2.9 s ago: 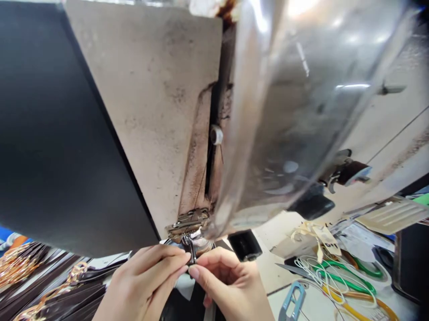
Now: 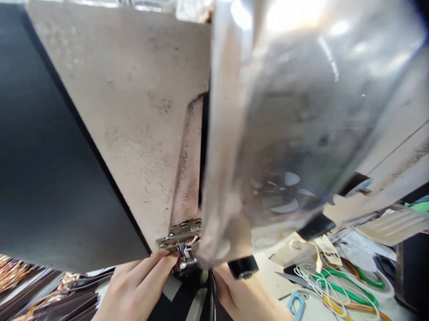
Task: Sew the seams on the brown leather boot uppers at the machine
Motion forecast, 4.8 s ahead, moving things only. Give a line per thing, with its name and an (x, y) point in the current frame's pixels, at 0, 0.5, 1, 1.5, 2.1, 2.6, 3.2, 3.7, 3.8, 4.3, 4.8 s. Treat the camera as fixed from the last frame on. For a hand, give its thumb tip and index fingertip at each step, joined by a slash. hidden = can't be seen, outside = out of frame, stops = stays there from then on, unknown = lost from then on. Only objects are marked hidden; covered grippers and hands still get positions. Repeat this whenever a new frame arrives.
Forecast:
dark brown leather boot upper: (184, 300) (185, 304) (177, 302) (162, 315) outside outside outside outside outside outside outside
left hand: (155, 273)/(170, 257) (160, 268)/(173, 261) (144, 241)/(141, 250) (139, 286)/(148, 266) (177, 291)/(177, 304) (175, 278)/(173, 270) (175, 269)/(176, 258) (179, 280)/(183, 273) (180, 286)/(185, 280) (170, 304)/(190, 314) (176, 293)/(179, 299)
right hand: (223, 265)/(202, 276) (208, 264)/(184, 252) (226, 284)/(205, 292) (181, 312)/(178, 308) (193, 278)/(195, 301) (195, 294)/(189, 275) (196, 278)/(187, 283) (191, 277)/(188, 282) (188, 276)/(189, 287) (194, 271)/(192, 289) (196, 301)/(190, 307)

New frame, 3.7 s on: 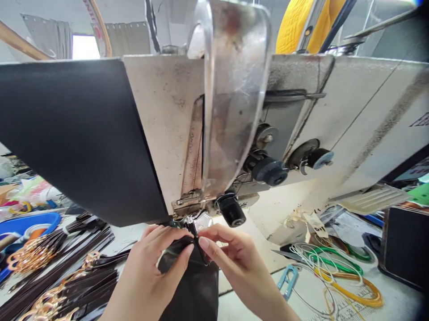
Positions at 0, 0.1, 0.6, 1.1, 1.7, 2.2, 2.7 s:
dark brown leather boot upper: (194, 281) (197, 282) (201, 285) (195, 288) (190, 293) (191, 288) (196, 283)
left hand: (189, 245)/(192, 241) (190, 250)/(194, 244) (183, 262)/(199, 267) (187, 254)/(190, 258) (188, 251)/(193, 257) (183, 258)/(187, 250) (190, 258)/(197, 257)
right hand: (198, 239)/(196, 247) (196, 239)/(197, 251) (201, 239)/(200, 253) (203, 259)/(198, 263) (199, 258)/(199, 267) (198, 257)/(199, 259) (200, 254)/(201, 250)

